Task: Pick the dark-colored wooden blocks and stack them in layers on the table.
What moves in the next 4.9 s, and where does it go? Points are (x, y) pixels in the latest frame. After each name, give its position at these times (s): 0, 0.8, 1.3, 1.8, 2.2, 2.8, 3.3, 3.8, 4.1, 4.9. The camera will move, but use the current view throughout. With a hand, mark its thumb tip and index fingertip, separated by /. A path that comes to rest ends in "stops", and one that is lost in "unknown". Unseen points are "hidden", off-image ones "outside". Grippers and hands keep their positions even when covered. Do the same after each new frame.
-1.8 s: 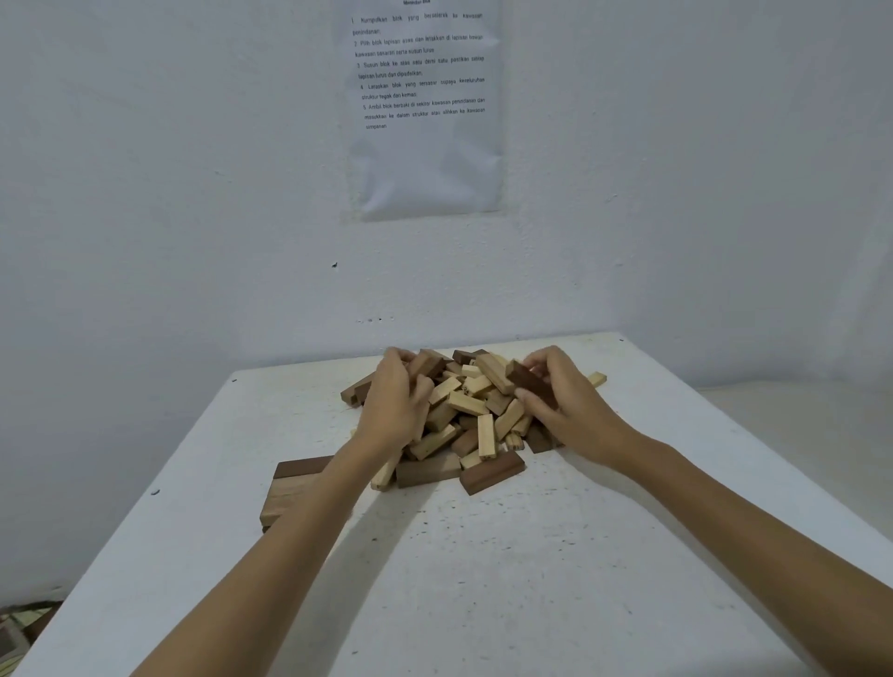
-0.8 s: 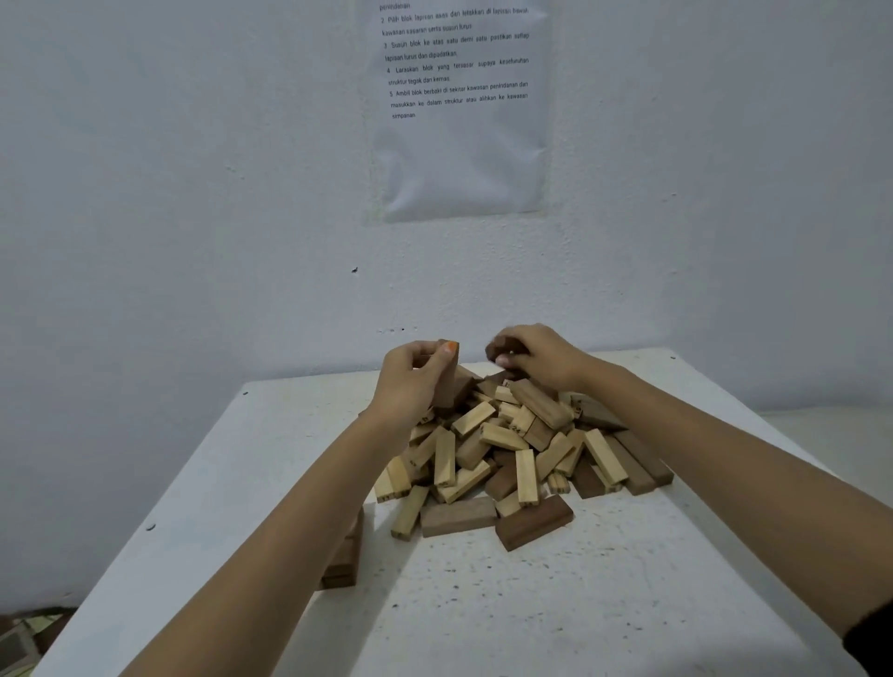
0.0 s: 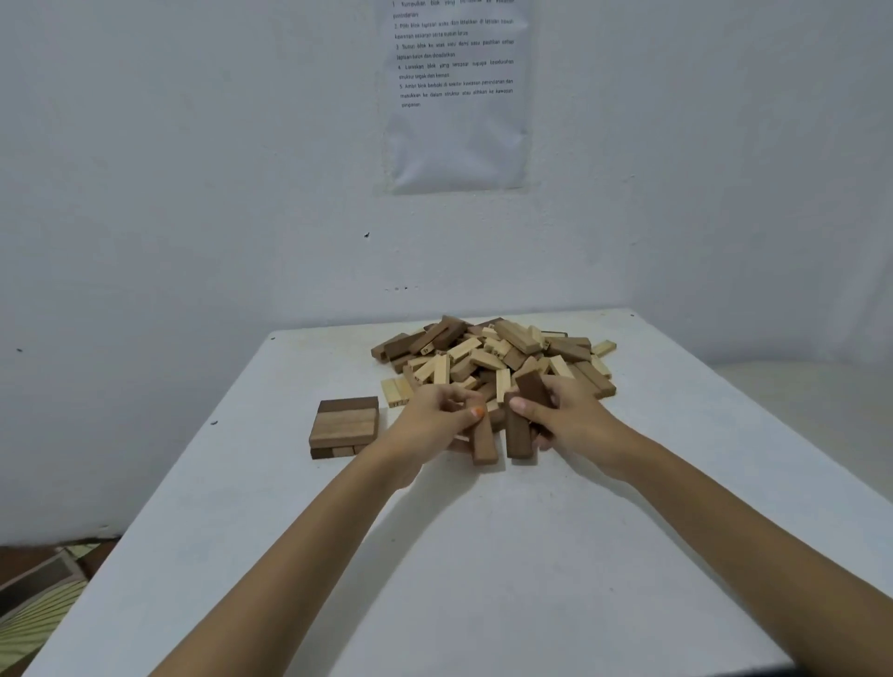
medium brown wooden block: (483, 436) (493, 471) (489, 467) (490, 467) (490, 465) (489, 465) (489, 465) (488, 466) (484, 464) (373, 404)
dark brown wooden block: (518, 430) (518, 472) (517, 472) (514, 464) (513, 464) (512, 465) (510, 464) (510, 465) (507, 463) (398, 404)
dark reddish-brown wooden block: (533, 392) (542, 435) (536, 461) (538, 464) (535, 463) (536, 465) (534, 464) (532, 463) (529, 462) (419, 403)
left hand: (480, 408)/(485, 403) (483, 436)/(489, 428) (502, 472)/(491, 424) (520, 498)/(493, 424) (516, 494)/(491, 428) (512, 496)/(490, 435) (514, 497)/(489, 437) (511, 497)/(486, 435) (506, 496)/(482, 434) (385, 431)/(365, 369)
right hand: (507, 400)/(501, 395) (528, 416)/(524, 416) (534, 445)/(531, 429) (528, 497)/(523, 424) (531, 497)/(522, 427) (527, 498)/(522, 433) (523, 497)/(520, 443) (524, 503)/(510, 433) (518, 501)/(505, 434) (398, 435)/(401, 378)

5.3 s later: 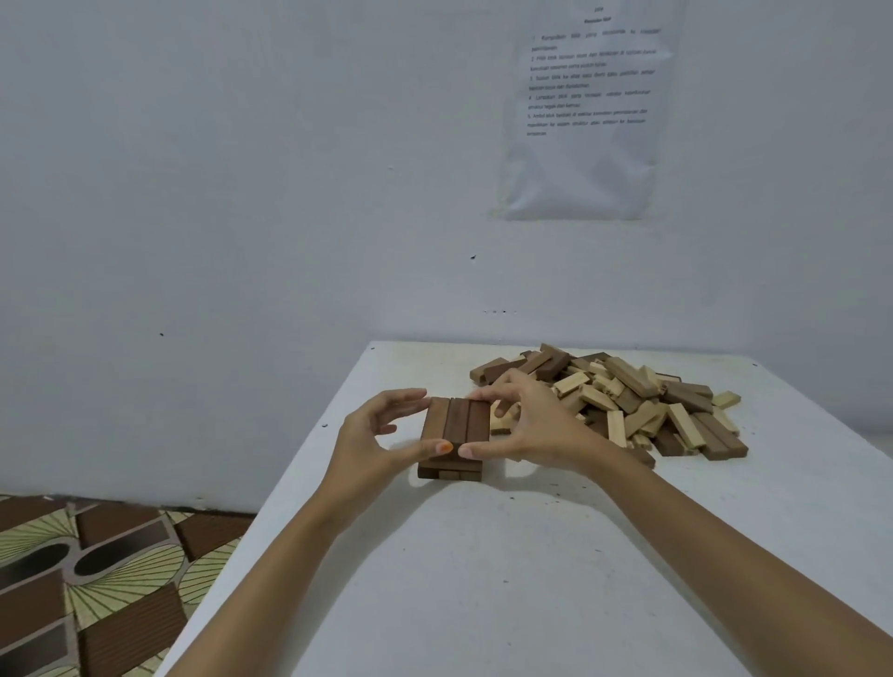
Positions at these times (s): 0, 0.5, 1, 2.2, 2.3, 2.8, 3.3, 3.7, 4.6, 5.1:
left hand: (449, 446)/(427, 394) (447, 456)/(427, 404) (442, 452)/(425, 402) (443, 451)/(429, 411) (441, 452)/(430, 412) (441, 450)/(430, 412) (441, 451)/(431, 412) (443, 450)/(428, 406) (582, 385)/(596, 391) (665, 466)/(652, 441)
right hand: (459, 446)/(466, 395) (455, 459)/(461, 408) (455, 454)/(456, 401) (455, 457)/(460, 402) (455, 457)/(460, 402) (454, 456)/(460, 398) (451, 458)/(456, 403) (453, 455)/(461, 392) (657, 357)/(620, 383) (724, 429)/(699, 415)

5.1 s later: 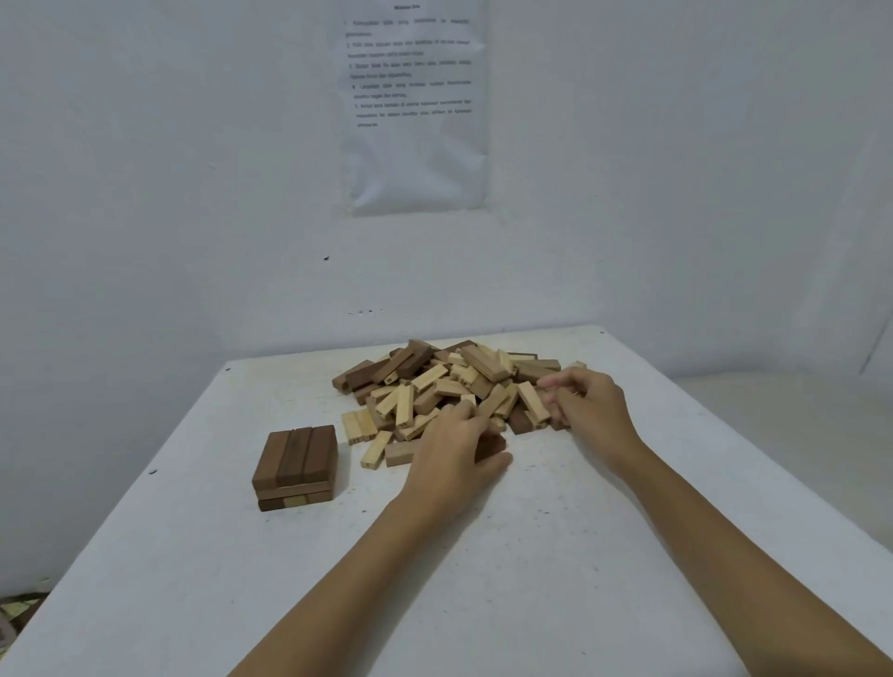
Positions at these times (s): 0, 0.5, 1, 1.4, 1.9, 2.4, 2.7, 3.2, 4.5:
warm brown wooden block: (490, 447) (480, 432) (449, 394) (427, 368) (404, 340) (407, 346) (424, 381) (437, 488) (459, 503)
dark brown wooden block: hidden hidden hidden hidden hidden (467, 321) (461, 359) (478, 480) (482, 495)
tan wooden block: (484, 363) (484, 363) (492, 353) (470, 312) (465, 339) (480, 314) (490, 348) (511, 453) (503, 488)
left hand: (510, 446)/(500, 424) (499, 427)/(500, 400) (428, 331)/(436, 331) (406, 316)/(412, 310) (397, 323)/(395, 308) (401, 326)/(398, 309) (420, 356)/(417, 342) (443, 457)/(443, 449) (432, 469)/(440, 450)
right hand: (561, 400)/(540, 391) (532, 395)/(513, 386) (467, 352)/(478, 340) (466, 324)/(456, 320) (469, 348)/(452, 352) (477, 326)/(459, 298) (457, 356)/(443, 331) (465, 469)/(459, 445) (514, 466)/(497, 450)

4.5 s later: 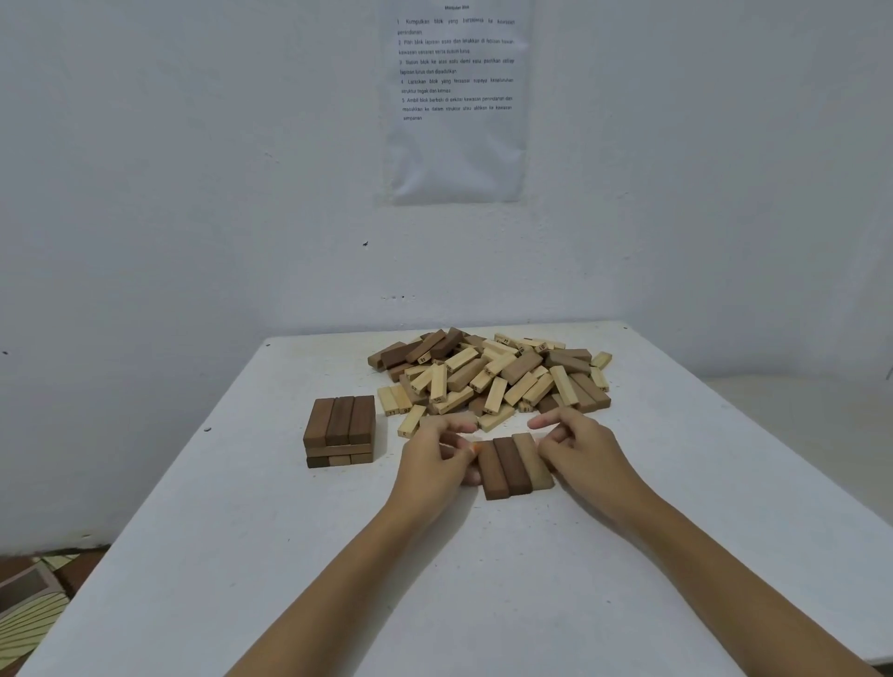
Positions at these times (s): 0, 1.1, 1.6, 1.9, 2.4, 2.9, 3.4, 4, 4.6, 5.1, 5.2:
warm brown wooden block: (491, 470) (485, 473) (503, 499) (511, 500) (509, 494) (505, 490) (505, 490) (505, 491) (469, 452) (367, 400) (353, 399)
dark brown wooden block: (512, 465) (507, 468) (499, 476) (501, 476) (503, 473) (502, 469) (502, 468) (503, 469) (470, 434) (370, 383) (357, 384)
tan wooden block: (532, 461) (526, 461) (502, 459) (503, 459) (504, 457) (501, 453) (500, 453) (500, 454) (470, 419) (371, 371) (359, 372)
left hand: (467, 439)/(474, 422) (495, 502)/(491, 419) (506, 508)/(489, 441) (518, 504)/(485, 441) (496, 495)/(473, 434) (486, 489)/(467, 440) (487, 491)/(466, 441) (481, 513)/(451, 414) (447, 421)/(417, 416) (293, 363)/(345, 350) (285, 367)/(341, 371)
right hand: (543, 440)/(528, 425) (500, 491)/(507, 418) (530, 485)/(496, 435) (556, 472)/(513, 424) (532, 511)/(533, 442) (535, 506)/(534, 440) (530, 497)/(534, 441) (515, 505)/(512, 421) (468, 475)/(466, 408) (372, 415)/(377, 361) (357, 415)/(363, 361)

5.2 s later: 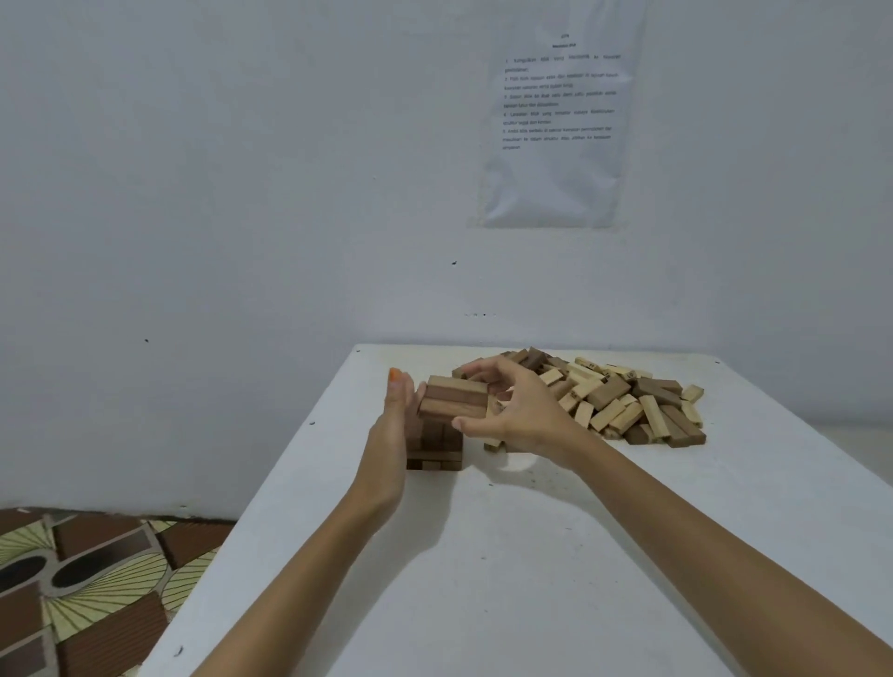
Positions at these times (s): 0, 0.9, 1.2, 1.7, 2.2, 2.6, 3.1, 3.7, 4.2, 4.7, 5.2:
warm brown wooden block: (452, 409) (433, 428) stops
dark brown wooden block: (455, 395) (435, 412) stops
tan wooden block: (458, 384) (436, 401) stops
left hand: (402, 374)/(452, 382) (400, 393)/(434, 408) (400, 397)/(433, 413) (425, 425)/(400, 391) (430, 434)/(422, 397) (423, 432)/(415, 394) (414, 422)/(404, 393) (408, 410)/(394, 382) (514, 384)/(527, 360) (568, 385)/(574, 373) (572, 383)/(562, 382)
right hand: (454, 425)/(460, 375) (438, 440)/(443, 391) (439, 442)/(443, 393) (453, 443)/(469, 377) (454, 437)/(468, 396) (455, 431)/(468, 397) (456, 434)/(469, 399) (462, 415)/(467, 388) (562, 390)/(541, 377) (670, 398)/(652, 391) (638, 390)/(612, 377)

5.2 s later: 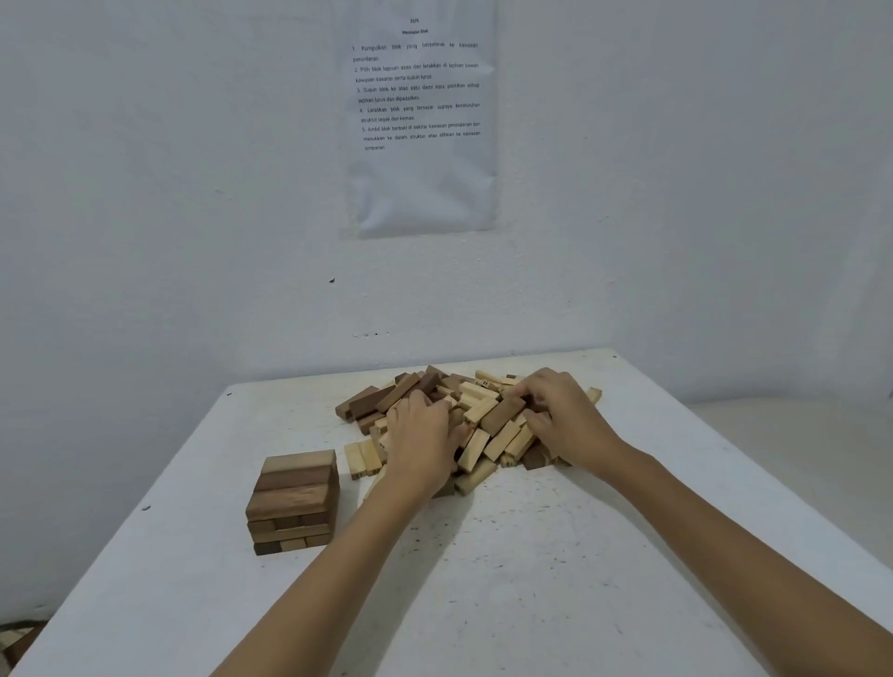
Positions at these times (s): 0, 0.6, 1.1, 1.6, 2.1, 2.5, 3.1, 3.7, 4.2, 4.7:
light brown wooden block: hidden hidden (405, 341) (401, 335) (400, 358) (443, 438) (437, 535) (445, 541) (447, 545) (461, 556)
medium brown wooden block: hidden hidden hidden hidden (436, 341) (467, 415) (479, 536) (481, 547) stops
grayish-brown wooden block: (502, 413) (500, 416) (488, 342) (443, 351) (451, 329) (493, 388) (506, 492) (522, 520) (515, 524) (515, 538)
left hand: (461, 410)/(453, 408) (446, 365)/(451, 366) (407, 325)/(412, 333) (407, 323)/(407, 334) (398, 328)/(396, 332) (435, 409)/(440, 400) (436, 513)/(442, 491) (441, 510)/(445, 496) (436, 521)/(438, 499) (469, 541)/(443, 479)
right hand: (531, 408)/(504, 396) (500, 411)/(491, 400) (488, 345)/(480, 324) (424, 352)/(442, 357) (418, 329)/(438, 340) (452, 396)/(450, 412) (458, 519)/(462, 497) (489, 514)/(469, 504) (486, 497)/(491, 483) (505, 518)/(492, 499)

